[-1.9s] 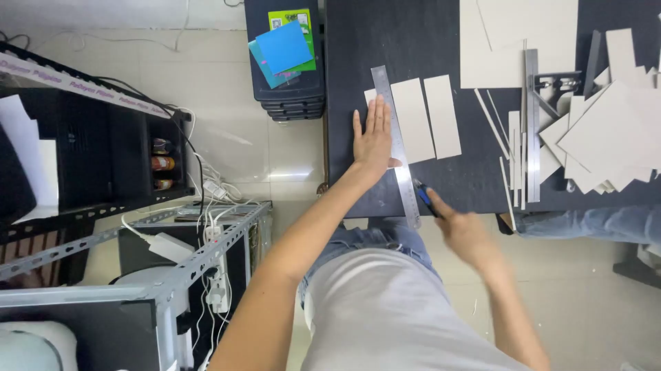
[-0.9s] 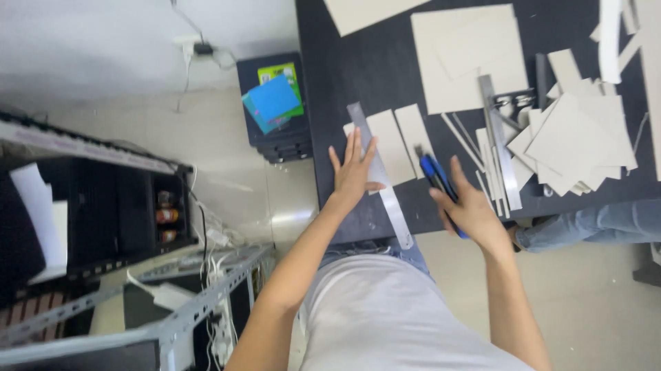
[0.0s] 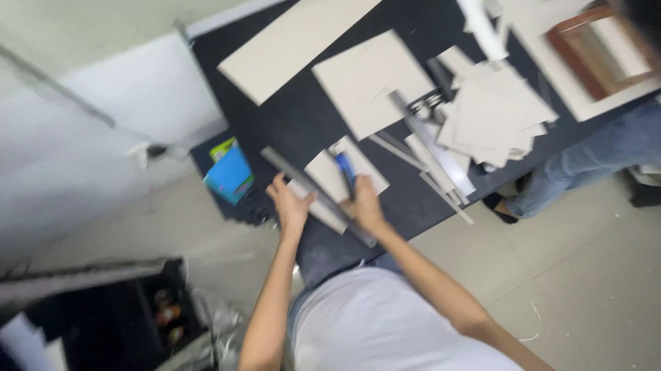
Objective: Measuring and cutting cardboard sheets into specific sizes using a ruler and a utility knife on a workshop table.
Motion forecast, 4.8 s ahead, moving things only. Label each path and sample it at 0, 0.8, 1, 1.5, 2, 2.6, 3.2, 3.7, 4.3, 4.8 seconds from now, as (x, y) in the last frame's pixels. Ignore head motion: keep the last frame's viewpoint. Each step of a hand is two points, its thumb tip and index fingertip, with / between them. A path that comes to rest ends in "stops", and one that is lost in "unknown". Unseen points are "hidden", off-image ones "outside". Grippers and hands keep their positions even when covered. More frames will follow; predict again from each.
blue utility knife: (346, 170) (488, 182) (515, 145) (388, 173) (372, 179) (392, 121) (335, 196) (323, 214) (434, 161) (500, 177)
cardboard strip stack: (364, 165) (365, 170) (365, 168) (347, 178) (340, 180) (284, 95) stops
narrow cardboard strip: (318, 209) (358, 181) (361, 177) hidden hidden hidden hidden hidden hidden hidden
cardboard offcut strip: (328, 178) (461, 173) (488, 137) (477, 137) (477, 137) (477, 137) (477, 137) (477, 137) (477, 137) (474, 142)
rectangular cardboard sheet: (362, 78) (362, 78) (362, 78) (362, 78) (362, 78) (362, 78) (355, 65) (263, 118) (260, 214) (358, 175)
left hand: (315, 197)/(284, 174) (356, 173)/(331, 147) (356, 167)/(328, 145) (326, 179)/(316, 167) (322, 184)/(313, 156) (273, 118)/(251, 96) (345, 79)/(339, 72) (266, 143)/(247, 131) (253, 227)/(244, 220) (355, 192)/(338, 175)
right hand: (344, 201)/(357, 176) (459, 189)/(479, 179) (487, 161)/(509, 152) (366, 189)/(376, 171) (360, 198)/(369, 171) (372, 135)/(379, 127) (338, 216)/(340, 204) (337, 233)/(337, 220) (413, 169)/(438, 164) (472, 176)/(486, 170)

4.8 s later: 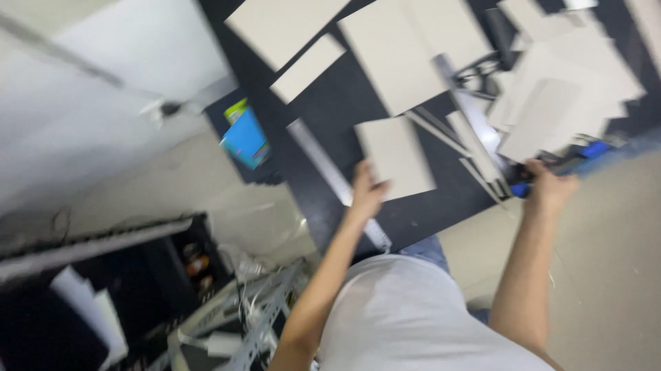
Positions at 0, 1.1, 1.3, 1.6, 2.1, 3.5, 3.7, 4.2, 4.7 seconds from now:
blue utility knife: (563, 167) (488, 90) (472, 116) (406, 163) (329, 208) (333, 179) (325, 163) (321, 178) (304, 199)
combination square: (470, 98) (469, 80) (447, 95) (378, 143) (292, 162) (289, 232) (283, 219) (273, 212) (276, 215)
cardboard offcut strip: (539, 122) (371, 181) (386, 172) (330, 183) (306, 194) (306, 194) (293, 203) (284, 209) (293, 210)
rectangular cardboard sheet: (396, 158) (434, 149) stops
left hand: (392, 180)/(373, 157) (369, 184)/(365, 180) (385, 176)/(379, 170) (331, 184)/(325, 188) (282, 160)/(279, 147) (273, 206)/(277, 211) (285, 193)/(279, 191) (293, 183)/(285, 176) (293, 186)/(284, 179)
right hand: (528, 162)/(547, 157) (481, 120)/(490, 102) (443, 139)/(453, 127) (382, 182)/(391, 173) (325, 230)/(320, 218) (329, 190)/(320, 183) (317, 188)/(314, 174) (308, 197)/(309, 185) (314, 218)/(309, 189)

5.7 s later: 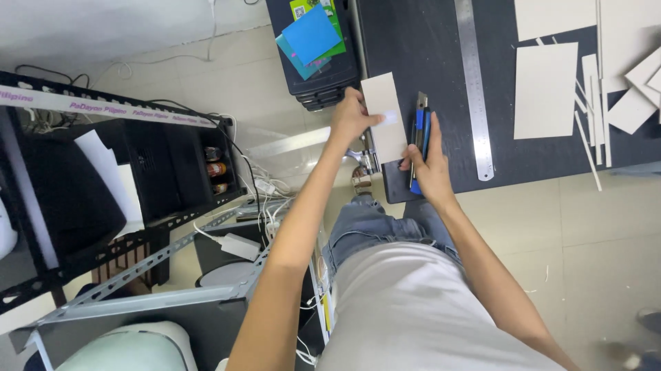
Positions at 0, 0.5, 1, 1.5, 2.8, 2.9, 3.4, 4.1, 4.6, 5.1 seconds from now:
blue utility knife: (419, 139) (412, 147) (411, 155) (586, 98) (425, 95) (423, 94) (411, 129) (427, 145) (419, 155) (416, 184)
combination square: (351, 149) (358, 163) (358, 162) (422, 128) (347, 150) (347, 149) (348, 143) (348, 145) (356, 186) (358, 187)
cardboard offcut strip: (384, 117) (386, 119) (385, 120) (467, 89) (474, 77) stops
rectangular cardboard sheet: (545, 91) (545, 91) (545, 91) (544, 93) (396, 146) (398, 144) (394, 144) (395, 146) (398, 142) (398, 141)
left hand: (383, 121)/(362, 100) (387, 136)/(365, 115) (388, 137)/(366, 116) (460, 106)/(447, 74) (373, 125)/(360, 110) (376, 124)/(363, 110) (379, 119)/(361, 104) (379, 123)/(362, 104) (391, 168)/(369, 143) (391, 168)/(369, 142)
right hand: (414, 147)/(433, 118) (417, 170)/(417, 141) (420, 185)/(412, 156) (532, 116)/(580, 117) (409, 134)/(428, 117) (409, 131)/(427, 115) (408, 148)/(420, 130) (416, 156)/(427, 134) (415, 172)/(423, 165) (416, 203)/(422, 194)

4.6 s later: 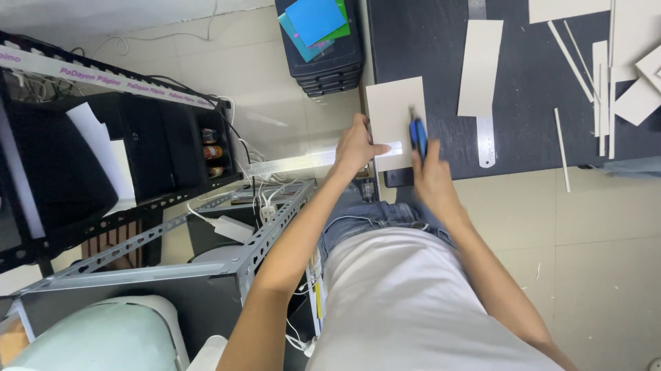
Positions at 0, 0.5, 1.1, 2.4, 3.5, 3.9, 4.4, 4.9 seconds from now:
blue utility knife: (418, 137) (414, 168) (450, 175) (544, 116) (616, 93) (596, 77) (594, 69) (540, 70)
steel ruler: (484, 124) (484, 124) (484, 124) (484, 124) (492, 76) (480, 89) (480, 88) (495, 103)
combination square: (353, 168) (355, 169) (355, 169) (565, 52) stops
rectangular cardboard sheet: (398, 124) (398, 121) (401, 122) (479, 83) (434, 42) (470, 45) (462, 49) (467, 57)
left hand: (390, 150)/(368, 124) (389, 150)/(368, 123) (387, 150)/(370, 129) (443, 72)/(445, 56) (368, 70)/(354, 55) (383, 71)/(372, 55) (374, 71)/(363, 59) (382, 77)/(372, 66)
right hand: (413, 154)/(422, 147) (413, 186)/(419, 178) (439, 186)/(450, 189) (513, 125)/(528, 120) (570, 117)/(586, 104) (564, 111)/(577, 99) (560, 106)/(574, 87) (516, 115)/(529, 95)

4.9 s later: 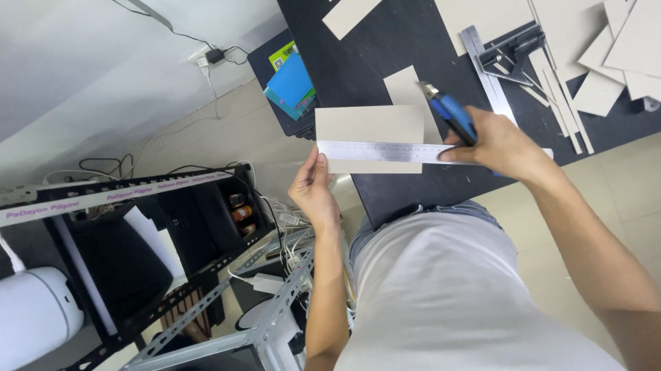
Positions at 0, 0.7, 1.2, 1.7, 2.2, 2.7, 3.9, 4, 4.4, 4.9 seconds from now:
blue utility knife: (452, 117) (454, 121) (460, 120) (460, 121) (460, 122) (459, 124) (452, 121) (426, 122) (407, 153) (401, 166)
steel ruler: (423, 154) (433, 163) (435, 162) (437, 164) (438, 165) (440, 165) (412, 136) (390, 137) (369, 145) (369, 145)
rectangular cardboard sheet: (370, 139) (385, 151) (388, 148) (390, 149) (391, 150) (390, 150) (377, 137) (375, 130) (376, 119) (376, 119)
left hand: (322, 158)/(314, 149) (335, 162)/(325, 151) (339, 162)/(329, 152) (340, 162)/(331, 152) (341, 163)/(333, 152) (341, 163)/(333, 154) (385, 178)/(357, 129) (389, 169)/(354, 115) (381, 160)/(358, 113) (386, 161)/(351, 113)
right hand: (444, 161)/(453, 139) (442, 164)/(446, 141) (446, 164)/(450, 141) (447, 165)/(449, 143) (447, 167)/(450, 145) (445, 167)/(450, 146) (423, 142)/(435, 127) (402, 143)/(414, 128) (397, 166)/(412, 155) (407, 184)/(405, 159)

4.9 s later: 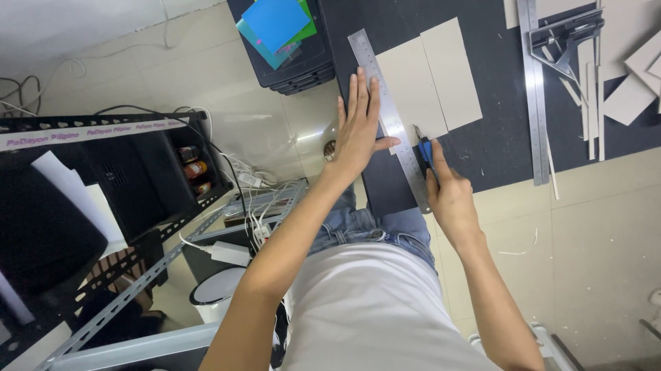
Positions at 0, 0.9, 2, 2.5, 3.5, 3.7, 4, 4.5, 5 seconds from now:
blue utility knife: (426, 154) (423, 147) (407, 67) (429, 165) (425, 80) (396, 72) (406, 118) (458, 122) (463, 162)
steel ruler: (391, 123) (400, 110) (401, 118) (403, 119) (404, 121) (403, 120) (402, 124) (405, 125) (396, 119)
narrow cardboard strip: hidden hidden hidden hidden hidden hidden hidden (371, 72) (389, 146)
left hand: (402, 142)/(375, 78) (411, 144)/(387, 75) (412, 144)/(388, 73) (407, 144)/(386, 73) (410, 143)/(387, 76) (405, 144)/(386, 76) (405, 138)/(386, 79) (410, 145)/(391, 79) (388, 136)/(368, 61)
right hand: (430, 175)/(432, 145) (434, 179)/(433, 143) (414, 100)/(413, 64) (452, 196)/(436, 157) (435, 111)/(433, 69) (409, 98)/(401, 59) (418, 146)/(410, 110) (432, 156)/(471, 131) (426, 185)/(444, 176)

